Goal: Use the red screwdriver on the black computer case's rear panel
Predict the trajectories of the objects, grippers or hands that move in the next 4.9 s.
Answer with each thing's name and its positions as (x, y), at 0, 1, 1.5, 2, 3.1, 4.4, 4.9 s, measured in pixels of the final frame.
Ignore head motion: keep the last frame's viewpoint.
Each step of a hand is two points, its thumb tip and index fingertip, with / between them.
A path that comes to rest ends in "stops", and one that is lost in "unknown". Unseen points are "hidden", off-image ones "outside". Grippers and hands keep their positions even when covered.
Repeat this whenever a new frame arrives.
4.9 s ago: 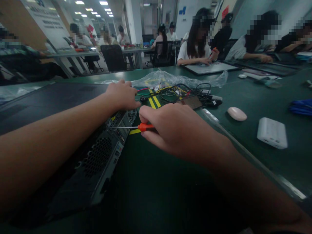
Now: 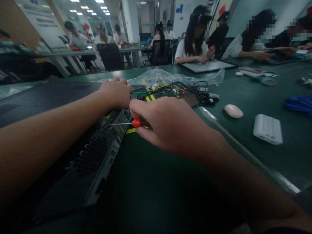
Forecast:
left hand: (134, 98)/(131, 93) (136, 100)/(132, 94) (137, 101)/(132, 94) (140, 104)/(136, 94) (133, 98)/(131, 94) (139, 103)/(135, 95) (133, 98)/(131, 94)
right hand: (143, 121)/(134, 114) (142, 122)/(134, 115) (141, 122)/(135, 114) (134, 123)/(142, 123) (141, 120)/(133, 113) (132, 121)/(142, 127) (143, 121)/(131, 114)

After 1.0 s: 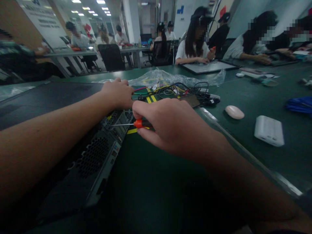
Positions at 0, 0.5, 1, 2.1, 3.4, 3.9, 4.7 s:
right hand: (143, 122)/(136, 115) (143, 122)/(136, 114) (135, 123)/(143, 124) (142, 121)/(134, 114) (134, 122)/(144, 127) (145, 121)/(133, 115) (143, 123)/(134, 116)

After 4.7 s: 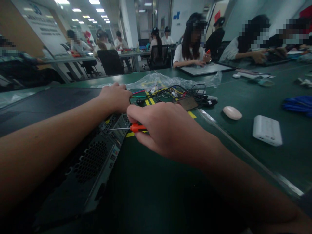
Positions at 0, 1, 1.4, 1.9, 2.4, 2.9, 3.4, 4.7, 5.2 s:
right hand: (140, 127)/(131, 120) (140, 126)/(133, 121) (140, 127)/(135, 121) (135, 131)/(131, 119) (141, 125)/(135, 120) stops

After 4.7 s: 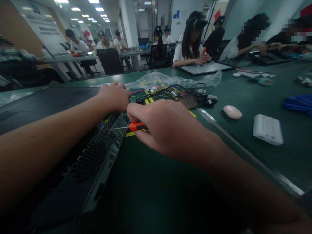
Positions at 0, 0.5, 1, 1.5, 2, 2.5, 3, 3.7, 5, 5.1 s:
left hand: (131, 99)/(130, 97) (131, 100)/(129, 98) (130, 100)/(129, 97) (131, 99)/(129, 98) (131, 103)/(131, 98) (132, 102)/(130, 98) (132, 100)/(130, 97) (133, 102)/(130, 98) (134, 103)/(130, 98) (136, 103)/(130, 98)
right hand: (141, 124)/(130, 117) (141, 122)/(131, 118) (140, 124)/(132, 118) (141, 123)/(134, 119) (139, 125)/(136, 120) (137, 127)/(132, 117) (142, 123)/(133, 117) (141, 124)/(136, 119) (138, 126)/(139, 123) (137, 126)/(139, 122)

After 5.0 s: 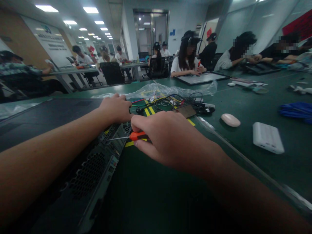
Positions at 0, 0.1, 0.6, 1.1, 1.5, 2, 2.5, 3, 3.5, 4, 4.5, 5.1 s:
right hand: (137, 138)/(138, 134) (137, 138)/(138, 134) (134, 138)/(144, 141) (137, 138)/(137, 135) (138, 138)/(139, 135) (138, 138)/(139, 135) (138, 138)/(140, 135) (137, 136)/(139, 133) (131, 137)/(136, 132) (139, 135)/(133, 127) stops

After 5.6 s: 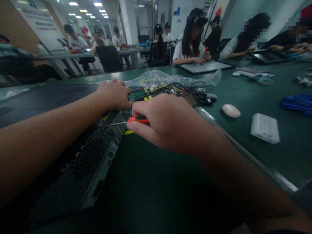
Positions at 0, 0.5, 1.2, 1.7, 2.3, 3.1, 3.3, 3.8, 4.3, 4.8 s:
right hand: (131, 122)/(137, 119) (139, 122)/(131, 113) (139, 123)/(134, 116) (138, 122)/(136, 118) (136, 123)/(140, 121) (133, 126)/(140, 122) (140, 123)/(136, 116) stops

